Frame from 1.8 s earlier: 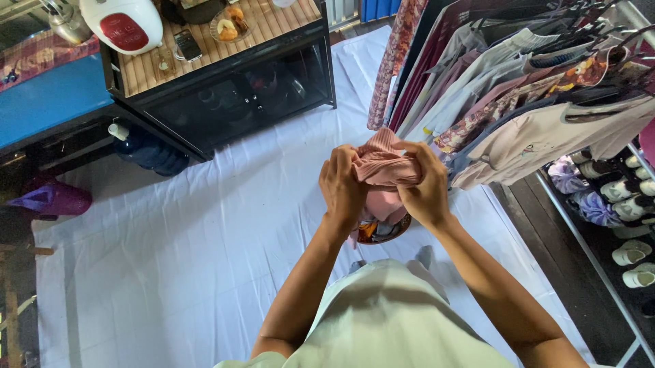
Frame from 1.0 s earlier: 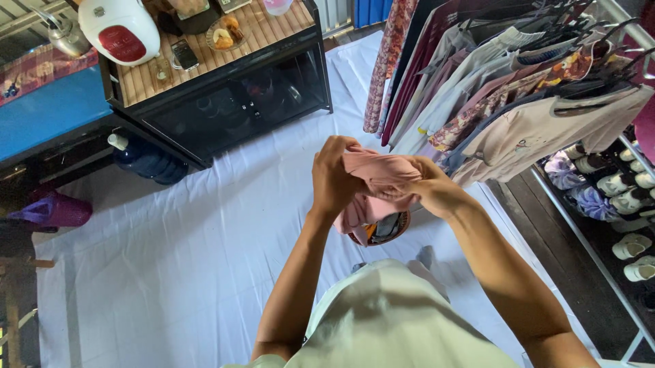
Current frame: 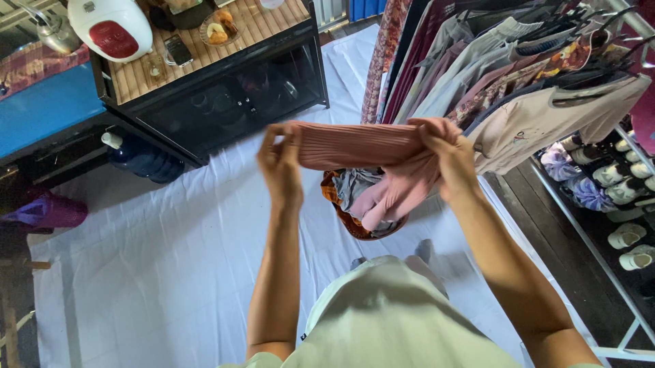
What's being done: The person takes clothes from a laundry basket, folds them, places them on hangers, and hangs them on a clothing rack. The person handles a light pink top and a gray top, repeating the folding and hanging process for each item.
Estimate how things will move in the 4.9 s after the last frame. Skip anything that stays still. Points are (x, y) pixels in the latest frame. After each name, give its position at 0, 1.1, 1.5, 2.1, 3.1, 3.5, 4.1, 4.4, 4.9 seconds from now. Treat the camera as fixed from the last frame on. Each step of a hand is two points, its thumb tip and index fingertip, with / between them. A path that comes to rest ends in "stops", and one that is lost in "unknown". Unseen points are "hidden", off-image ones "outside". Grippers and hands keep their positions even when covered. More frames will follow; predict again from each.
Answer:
light pink ribbed top: (389, 158) (444, 149) (479, 169) (543, 233) (639, 281) outside outside outside outside
left hand: (292, 123)/(298, 133) (268, 151)/(251, 148) (455, 147)/(466, 128) (617, 198)/(634, 200) outside outside outside outside outside
right hand: (418, 124)/(416, 124) (481, 146)/(495, 143) (462, 187)/(473, 201) (578, 231)/(605, 217) outside outside outside outside outside

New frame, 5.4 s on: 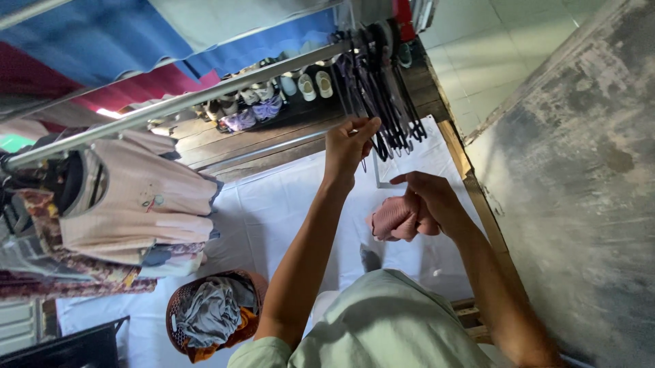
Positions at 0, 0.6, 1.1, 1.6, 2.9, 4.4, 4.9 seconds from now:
light pink ribbed top: (401, 217) (385, 211) (396, 213) (347, 210) (183, 298) (157, 303) (160, 308)
black plastic hanger: (358, 107) (359, 107) (357, 124) (299, 181) (179, 296) (112, 320) (116, 320)
left hand: (378, 121)/(376, 124) (357, 109)/(362, 118) (348, 135)/(354, 144) (253, 226)/(259, 231) (151, 304)/(152, 306) (102, 324)/(98, 336) (111, 317)/(117, 324)
right hand: (411, 179)/(395, 180) (394, 170)/(383, 169) (395, 167)/(382, 168) (345, 155)/(335, 159) (162, 268)/(130, 246) (144, 257)/(138, 250) (154, 264)/(150, 257)

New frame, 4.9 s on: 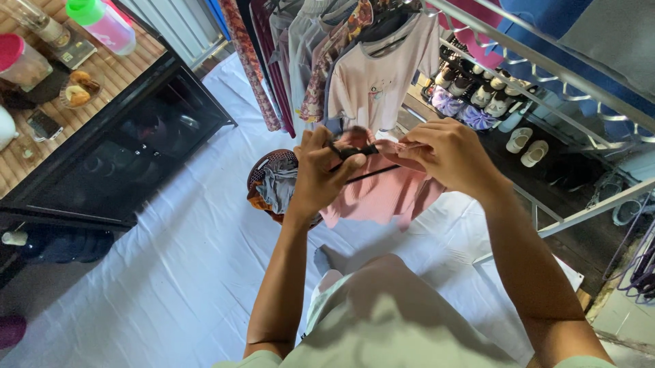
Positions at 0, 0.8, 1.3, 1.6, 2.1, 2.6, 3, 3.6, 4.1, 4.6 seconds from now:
light pink ribbed top: (379, 186) (368, 163) (355, 166) (337, 158) (303, 149) (267, 151) (266, 140) (285, 120) (298, 112) (303, 117)
black plastic hanger: (358, 160) (377, 152) (367, 122) (360, 104) (310, 104) (264, 107) (244, 98) (282, 78) (302, 66) (302, 81)
left hand: (364, 157)/(350, 162) (300, 134)/(270, 122) (273, 142)/(268, 148) (265, 137)/(246, 110) (243, 131)/(241, 124) (182, 123)/(186, 125) (173, 125)/(168, 124) (222, 107)/(211, 99) (222, 108)/(215, 92) (243, 98)/(246, 102)
right hand: (404, 153)/(410, 146) (425, 142)/(420, 130) (412, 116)/(418, 106) (401, 103)/(406, 88) (348, 104)/(355, 95) (359, 104)/(351, 105) (356, 106)/(358, 99) (354, 78)/(349, 70) (378, 68)/(371, 56) (352, 78)/(353, 65)

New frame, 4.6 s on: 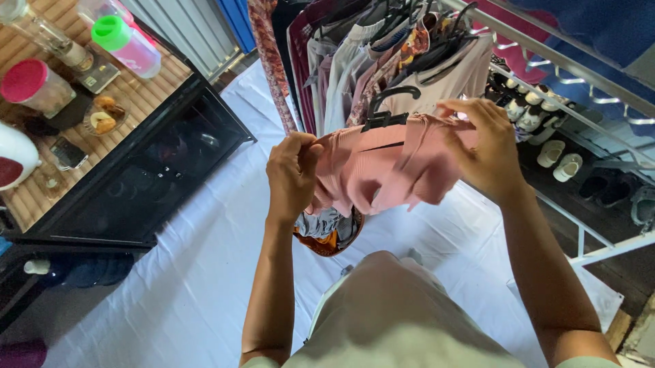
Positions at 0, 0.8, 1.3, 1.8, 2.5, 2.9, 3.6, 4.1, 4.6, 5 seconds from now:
light pink ribbed top: (384, 164) (416, 160) (412, 162) (417, 184) (390, 167) (388, 165) (414, 164) (422, 160) (442, 138) (443, 133)
black plastic hanger: (384, 128) (456, 110) (468, 118) (437, 153) (369, 128) (383, 132) (459, 111) (475, 95) (477, 69) (485, 59)
left hand: (320, 145)/(321, 147) (332, 181)/(320, 179) (320, 180)/(315, 177) (363, 179)/(373, 170) (301, 158)/(310, 142) (321, 168)/(326, 152) (396, 151)/(405, 144) (423, 139)/(420, 130) (399, 94)/(390, 93) (395, 86)/(389, 87)
right hand: (438, 125)/(439, 112) (489, 103)/(487, 106) (501, 113)/(499, 114) (458, 146)/(465, 150) (508, 175)/(513, 146) (512, 150)/(520, 129) (454, 124)/(449, 112) (464, 98)/(460, 99) (468, 74)/(469, 84) (475, 67)/(475, 71)

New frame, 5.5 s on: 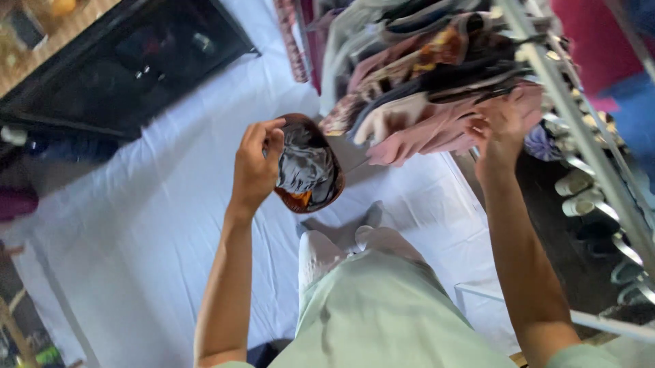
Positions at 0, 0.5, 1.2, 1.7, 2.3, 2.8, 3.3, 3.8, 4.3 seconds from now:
gray top: (305, 164) (305, 164) (305, 164) (299, 164) (288, 171) (276, 183) (286, 178) (295, 182) (282, 181)
left hand: (283, 132)/(285, 125) (225, 170)/(226, 165) (262, 182)/(264, 179) (273, 185)/(274, 183) (246, 180)/(248, 173) (199, 167)/(201, 163) (208, 177)/(214, 175) (218, 219)/(217, 213) (204, 218)/(203, 219)
right hand: (492, 108)/(490, 108) (345, 150)/(341, 160) (313, 166)/(321, 161) (293, 171)/(297, 172) (263, 170)/(266, 164) (263, 189)/(257, 179) (214, 183)/(218, 189) (225, 191)/(225, 192) (212, 188)/(208, 193)

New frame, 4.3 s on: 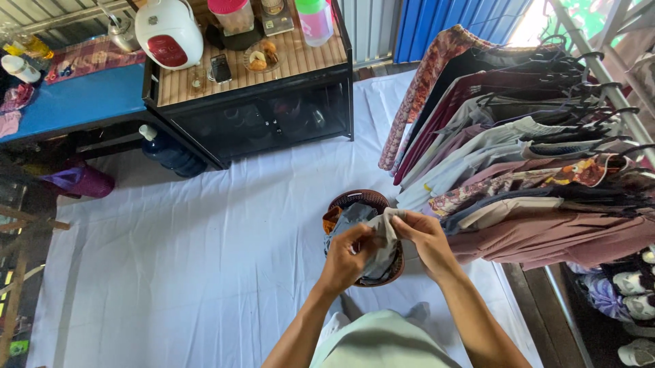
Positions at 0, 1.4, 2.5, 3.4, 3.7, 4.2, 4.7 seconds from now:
gray top: (381, 243) (433, 252) (442, 245) (423, 236) (389, 226) (390, 211) (413, 225)
left hand: (379, 242)/(381, 242) (427, 240)/(442, 233) (450, 256)/(436, 232) (433, 237)/(441, 224) (401, 229)/(400, 210) (333, 187)/(335, 183) (293, 185)/(296, 185)
right hand: (394, 218)/(384, 221) (462, 231)/(461, 215) (479, 234)/(466, 219) (448, 228)/(446, 195) (432, 199)/(424, 205) (468, 169)/(457, 164) (549, 163)/(543, 125)

